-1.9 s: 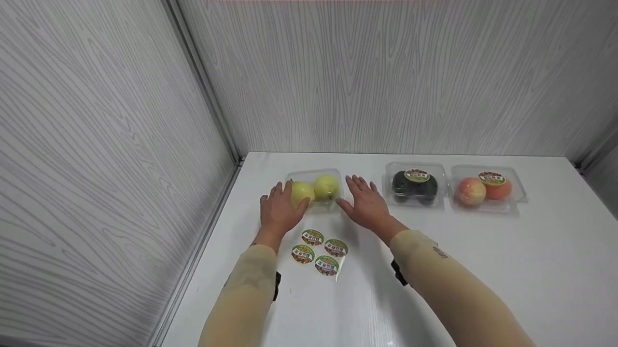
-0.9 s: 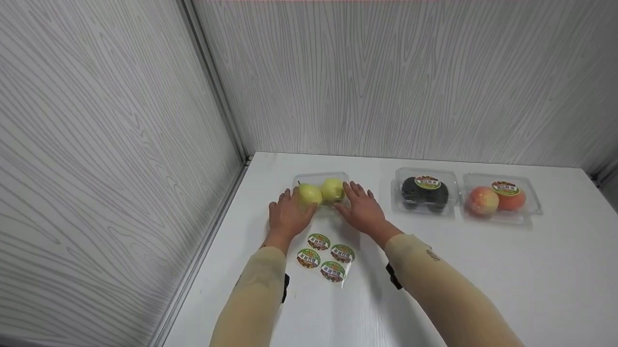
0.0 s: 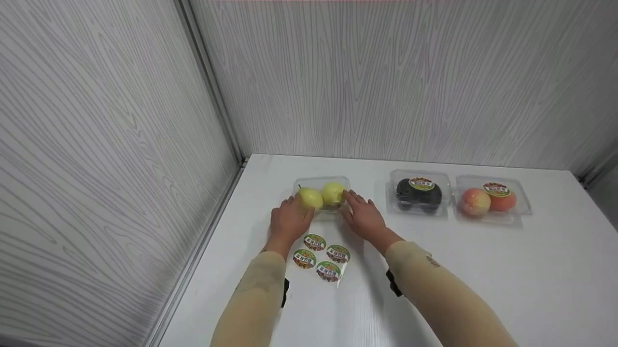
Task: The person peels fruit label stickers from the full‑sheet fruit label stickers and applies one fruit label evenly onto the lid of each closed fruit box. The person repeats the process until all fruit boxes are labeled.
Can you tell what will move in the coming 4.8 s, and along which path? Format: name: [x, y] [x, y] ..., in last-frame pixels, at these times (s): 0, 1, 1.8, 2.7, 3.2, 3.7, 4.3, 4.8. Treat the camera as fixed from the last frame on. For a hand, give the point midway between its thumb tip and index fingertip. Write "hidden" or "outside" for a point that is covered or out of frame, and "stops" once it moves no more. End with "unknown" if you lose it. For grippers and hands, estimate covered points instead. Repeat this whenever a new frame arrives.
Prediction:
clear plastic box of pears: [322, 197] [341, 206] [354, 213] [367, 222] [373, 226] [384, 230] [397, 232] [404, 233]
left hand: [302, 196] [320, 205] [331, 213] [344, 223] [350, 228] [360, 231] [373, 232] [380, 233]
right hand: [338, 196] [358, 207] [372, 215] [385, 226] [393, 232] [404, 235] [417, 238] [424, 240]

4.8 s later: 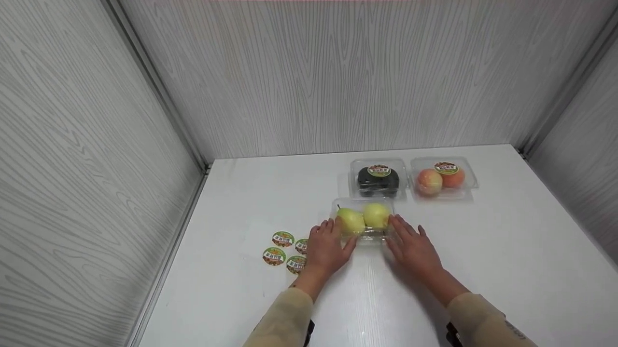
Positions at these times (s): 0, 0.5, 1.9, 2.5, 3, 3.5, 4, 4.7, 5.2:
left hand: [343, 222] [349, 222] [317, 215] [266, 216] [252, 229] [254, 236] [258, 234] [266, 222] [271, 221]
right hand: [384, 223] [390, 224] [380, 220] [325, 230] [293, 254] [296, 261] stops

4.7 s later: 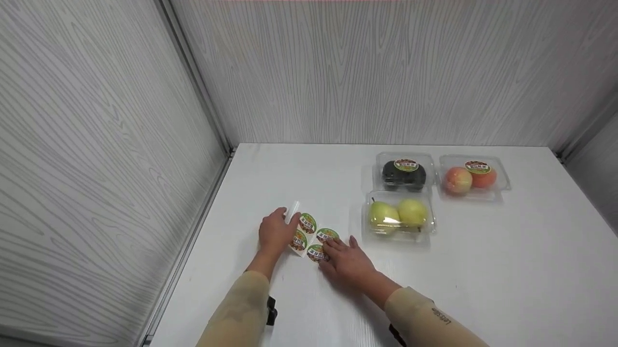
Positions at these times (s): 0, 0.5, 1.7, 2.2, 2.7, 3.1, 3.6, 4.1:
sheet of fruit label stickers: [303, 232] [305, 232] [321, 207] [331, 206] [332, 208] [334, 210] [337, 212] [341, 207]
oval green fruit label sticker: [307, 223] [308, 223] [326, 199] [337, 201] [338, 202] [340, 203] [342, 205] [346, 205]
left hand: [289, 207] [294, 207] [315, 184] [330, 192] [333, 196] [335, 197] [336, 200] [343, 201]
right hand: [318, 249] [318, 250] [331, 200] [335, 195] [336, 198] [337, 199] [339, 201] [342, 202]

